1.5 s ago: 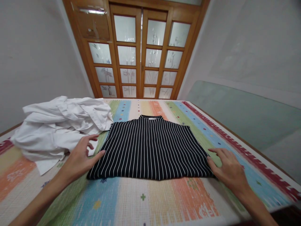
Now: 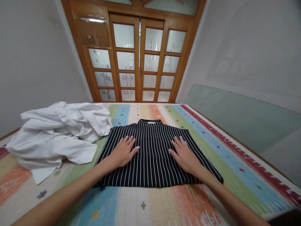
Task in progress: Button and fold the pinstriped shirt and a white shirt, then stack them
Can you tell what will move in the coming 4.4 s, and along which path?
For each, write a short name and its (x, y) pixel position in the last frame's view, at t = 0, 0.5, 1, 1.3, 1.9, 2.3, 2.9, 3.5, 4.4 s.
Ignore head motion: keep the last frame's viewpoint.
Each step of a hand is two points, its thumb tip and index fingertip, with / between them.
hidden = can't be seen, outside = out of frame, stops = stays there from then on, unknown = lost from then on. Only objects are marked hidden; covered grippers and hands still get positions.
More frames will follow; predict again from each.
left hand: (138, 148)/(135, 140) (152, 136)/(152, 130) (134, 130)/(132, 125) (131, 130)/(129, 125) (124, 128)/(122, 125) (123, 128)/(123, 125) (143, 134)/(144, 129) (138, 146)/(138, 137) (154, 164)/(155, 151)
right hand: (170, 151)/(171, 142) (150, 133)/(151, 128) (162, 132)/(164, 126) (170, 132)/(172, 127) unknown

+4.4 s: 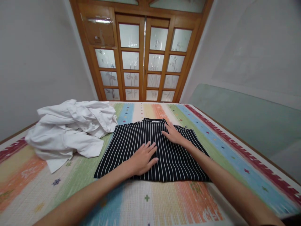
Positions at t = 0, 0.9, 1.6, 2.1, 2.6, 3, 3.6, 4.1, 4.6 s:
black pinstriped shirt: (154, 151) (161, 150) (156, 149) (156, 149) (157, 148) (158, 147) (157, 136) (157, 151) (155, 154)
left hand: (158, 160)/(158, 149) (161, 169)/(163, 150) (132, 130)/(128, 120) (137, 131)/(132, 123) (140, 133)/(139, 128) (135, 131)/(136, 127) (131, 116)/(130, 114) (129, 111)/(126, 111) (130, 132)/(128, 132)
right hand: (162, 132)/(164, 124) (158, 125)/(162, 121) (181, 129)/(185, 125) (176, 134)/(173, 126) (173, 136)/(171, 130) (176, 129)/(175, 123) (190, 116)/(193, 118) (193, 108)/(199, 109) (175, 129)/(179, 129)

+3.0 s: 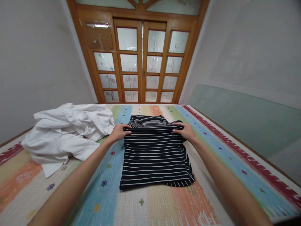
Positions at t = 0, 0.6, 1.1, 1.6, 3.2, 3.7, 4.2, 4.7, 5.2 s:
black pinstriped shirt: (154, 149) (152, 139) (152, 154) stops
left hand: (132, 133)/(132, 129) (125, 119)/(125, 117) (123, 114)/(121, 114) (127, 134)/(124, 134) (141, 143)/(142, 136) (141, 143)/(142, 136) (141, 143)/(141, 137) (141, 143)/(142, 137) (141, 134)/(142, 129)
right hand: (172, 130)/(171, 125) (185, 118)/(188, 120) (187, 109)/(193, 111) (173, 131)/(176, 131) (183, 133)/(183, 126) (175, 131)/(177, 127) unknown

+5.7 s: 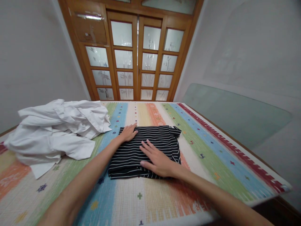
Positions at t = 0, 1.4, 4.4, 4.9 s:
black pinstriped shirt: (147, 151) (165, 143) (202, 116) (202, 116)
left hand: (138, 130)/(138, 124) (149, 162)/(150, 146) (87, 121)/(94, 113) (95, 98)/(94, 103)
right hand: (143, 163)/(140, 147) (158, 140)/(163, 132) (177, 133)/(174, 128) (154, 125)/(152, 121)

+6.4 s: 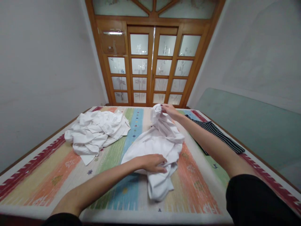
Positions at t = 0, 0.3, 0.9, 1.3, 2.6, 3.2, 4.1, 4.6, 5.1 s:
white shirt: (158, 148) (155, 154) (153, 151) (155, 136) (166, 138) (165, 139) (169, 136) stops
left hand: (165, 171)/(165, 164) (158, 138)/(159, 133) (143, 132)/(142, 131) (129, 112)/(131, 111) (132, 119)/(131, 116) (133, 116)/(133, 112) (151, 126)/(152, 127) (130, 134)/(131, 130) (127, 132)/(126, 132)
right hand: (159, 106)/(159, 109) (152, 116)/(149, 115) (169, 134)/(169, 132) (178, 118)/(176, 117) unknown

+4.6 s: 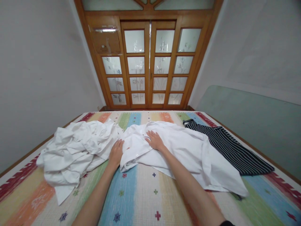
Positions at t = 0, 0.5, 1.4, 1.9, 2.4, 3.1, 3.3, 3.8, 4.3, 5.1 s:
left hand: (125, 149)/(125, 143) (120, 148)/(120, 147) (132, 162)/(131, 149) (116, 138)/(108, 127) (92, 149)/(78, 143) (111, 158)/(109, 160) (123, 157)/(122, 153) (127, 137)/(126, 137) (114, 140)/(117, 142) (128, 141)/(128, 144)
right hand: (146, 139)/(146, 134) (149, 139)/(147, 134) (153, 143)/(150, 139) (152, 142)/(150, 139) (152, 138)/(150, 136) (155, 130)/(155, 129) (155, 131)/(155, 130) (153, 136)/(152, 131) (152, 134)/(154, 128) (158, 133)/(155, 131)

